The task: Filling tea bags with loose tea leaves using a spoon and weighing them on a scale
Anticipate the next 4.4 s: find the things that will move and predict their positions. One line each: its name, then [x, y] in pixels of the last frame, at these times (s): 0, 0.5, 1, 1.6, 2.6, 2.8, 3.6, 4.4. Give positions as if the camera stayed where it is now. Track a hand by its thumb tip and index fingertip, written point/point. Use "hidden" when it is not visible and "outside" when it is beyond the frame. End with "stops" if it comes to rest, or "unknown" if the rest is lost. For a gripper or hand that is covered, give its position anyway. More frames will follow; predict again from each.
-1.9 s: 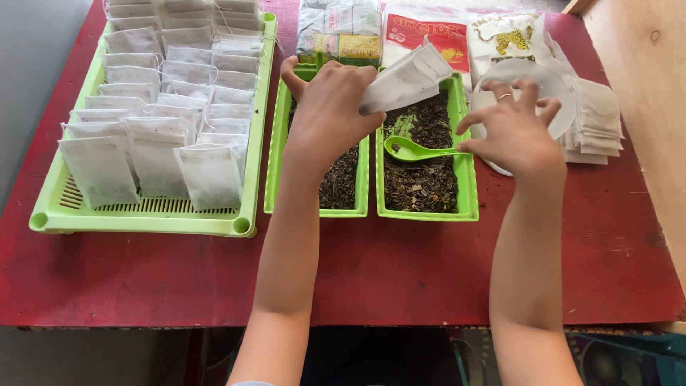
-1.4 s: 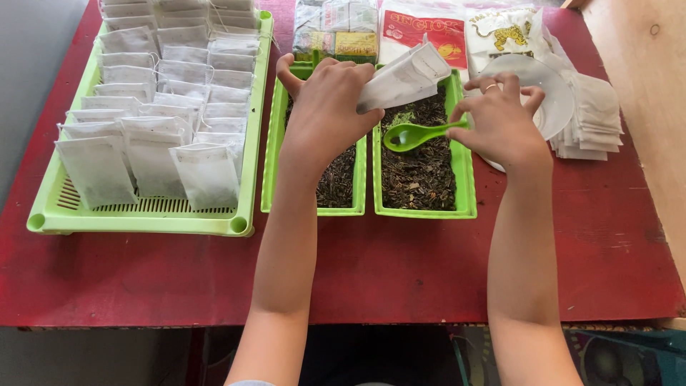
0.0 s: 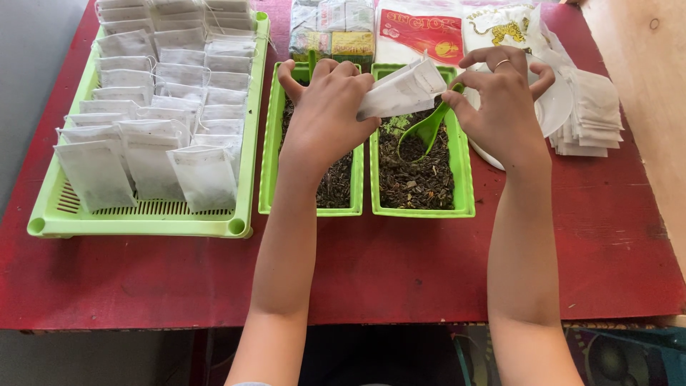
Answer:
white drawstring tea bag: [403, 90] [387, 96] [414, 103] [403, 81] [413, 64] [424, 65] [426, 74] [428, 54]
green plastic spoon: [432, 123] [473, 86] [491, 58] [517, 31] [422, 150] stops
left hand: [374, 120]/[370, 101] [356, 122]/[354, 109] [397, 138]/[379, 131] [387, 119]/[369, 108] [398, 104]/[379, 92] [413, 109]/[389, 87] [413, 109]/[379, 112] [411, 113]/[407, 113]
right hand: [446, 96]/[451, 97] [526, 51]/[534, 46] [554, 31]/[545, 37] [588, 32]/[576, 30] [422, 96]/[433, 90] [425, 78]/[433, 64] [461, 65]/[464, 63] [415, 112]/[424, 90]

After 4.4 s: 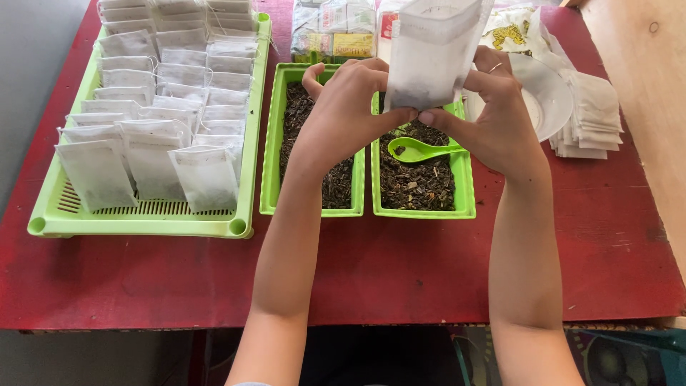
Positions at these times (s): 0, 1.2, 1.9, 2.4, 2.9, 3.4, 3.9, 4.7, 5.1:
white drawstring tea bag: [432, 56] [444, 63] [465, 74] [466, 69] [453, 71] [427, 89] [415, 104] [439, 69] [526, 73]
left hand: [415, 115]/[411, 114] [418, 111]/[408, 109] [435, 129]/[420, 103] [428, 120]/[419, 117] [430, 87]/[400, 106] [403, 106]/[394, 100] [391, 100]/[383, 101] [410, 58]/[411, 61] [500, 51]/[503, 60]
right hand: [418, 114]/[427, 92] [444, 80]/[440, 75] [452, 82]/[466, 86] [457, 77]/[473, 84] [423, 100]/[426, 82] [429, 105]/[438, 83] [430, 105]/[437, 105] [464, 60]/[478, 57] [561, 65]/[569, 63]

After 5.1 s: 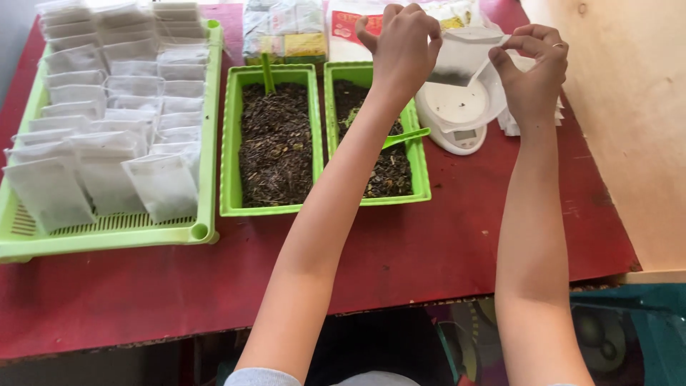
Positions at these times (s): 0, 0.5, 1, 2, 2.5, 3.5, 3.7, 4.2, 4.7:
white drawstring tea bag: [461, 58] [470, 74] [466, 70] [471, 69] [478, 60] [148, 165] [132, 191] [148, 205] [148, 205]
left hand: [435, 39]/[439, 48] [446, 71]/[444, 71] [414, 62]/[420, 63] [433, 80]/[440, 70] [445, 66]/[449, 69] [126, 167]/[131, 169] [119, 198]/[116, 202] [140, 160]/[161, 142] [349, 85]/[345, 83]
right hand: [490, 48]/[498, 46] [500, 84]/[501, 79] [517, 88]/[511, 87] [487, 78]/[487, 81] [493, 74]/[491, 77] [186, 169]/[194, 165] [178, 185]/[185, 184] [220, 154]/[223, 154] [350, 94]/[350, 86]

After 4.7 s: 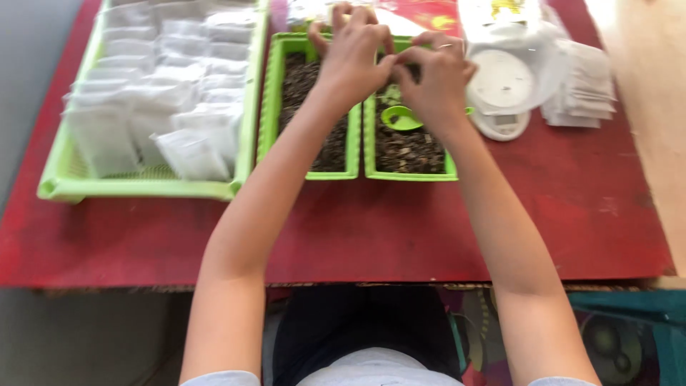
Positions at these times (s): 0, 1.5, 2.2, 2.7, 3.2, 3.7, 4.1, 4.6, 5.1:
white drawstring tea bag: hidden [592, 69] [370, 5] [391, 51] [394, 79] [384, 79] [391, 81] [396, 65] [384, 59]
left hand: [394, 58]/[390, 56] [585, 38]/[560, 45] outside [398, 43]/[394, 48] [392, 58]/[380, 54] [382, 51]/[375, 53] [354, 22]/[349, 35] [397, 48]/[387, 42] [384, 43]/[377, 40]
right hand: [393, 68]/[395, 59] [609, 55]/[607, 59] [374, 42]/[376, 42] [416, 25]/[419, 25] [394, 57]/[411, 54] [384, 67]/[391, 48] [398, 66]/[405, 65] [395, 48]/[407, 42] [394, 48]/[393, 31]

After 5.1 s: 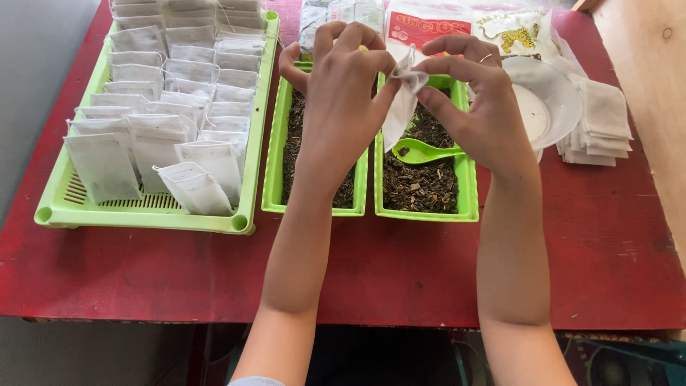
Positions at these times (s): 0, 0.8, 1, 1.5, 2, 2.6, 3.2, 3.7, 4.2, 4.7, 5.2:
white drawstring tea bag: [401, 99] [405, 116] [410, 99] [407, 106] [421, 81] [433, 75] [429, 73] [418, 78] [390, 76] [401, 84] [396, 83]
left hand: [401, 82]/[394, 78] [427, 104]/[412, 98] [399, 82]/[397, 83] [412, 112]/[390, 81] [425, 104]/[397, 55] [398, 139]/[375, 79] [421, 78]/[392, 54] [424, 144]/[400, 54] [360, 110]/[364, 99] [372, 118]/[371, 107] [367, 106]/[370, 102]
right hand: [413, 90]/[412, 72] [416, 91]/[425, 84] [436, 84]/[448, 75] [434, 78]/[442, 72] [456, 61]/[464, 55] [470, 47]/[481, 46] [464, 52]/[473, 49] [451, 64]/[463, 57] [460, 138]/[462, 130] [478, 154]/[483, 157] [468, 164]/[496, 167]

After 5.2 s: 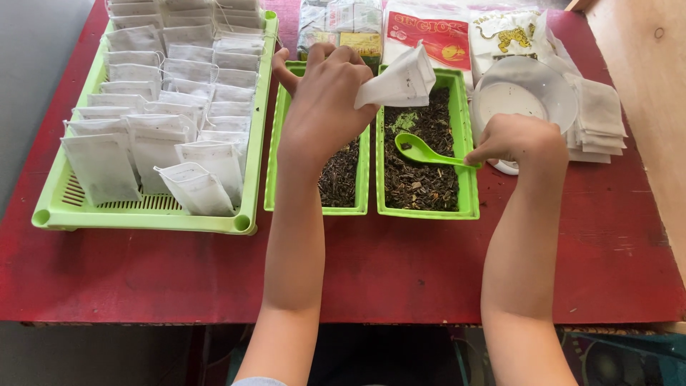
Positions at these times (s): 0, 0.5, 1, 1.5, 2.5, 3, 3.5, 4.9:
green plastic spoon: [432, 155] [424, 124] [419, 123] [434, 121] [448, 110] [458, 99] [465, 94] [474, 65]
white drawstring tea bag: [399, 81] [407, 80] [410, 82] [409, 81] [402, 88] [388, 95] [391, 97] [419, 90]
left hand: [370, 105]/[372, 101] [375, 99]/[377, 96] [381, 102]/[379, 98] [377, 100]/[377, 101] [367, 106]/[370, 107] [355, 121]/[359, 106] [359, 117]/[360, 113] [412, 132]/[399, 77]
right hand: [468, 162]/[496, 165] [433, 103]/[450, 108] [437, 104]/[444, 97] [434, 103]/[448, 97] [461, 83]/[479, 88] [494, 58]/[507, 67] [504, 49]/[510, 69] [499, 32]/[493, 64]

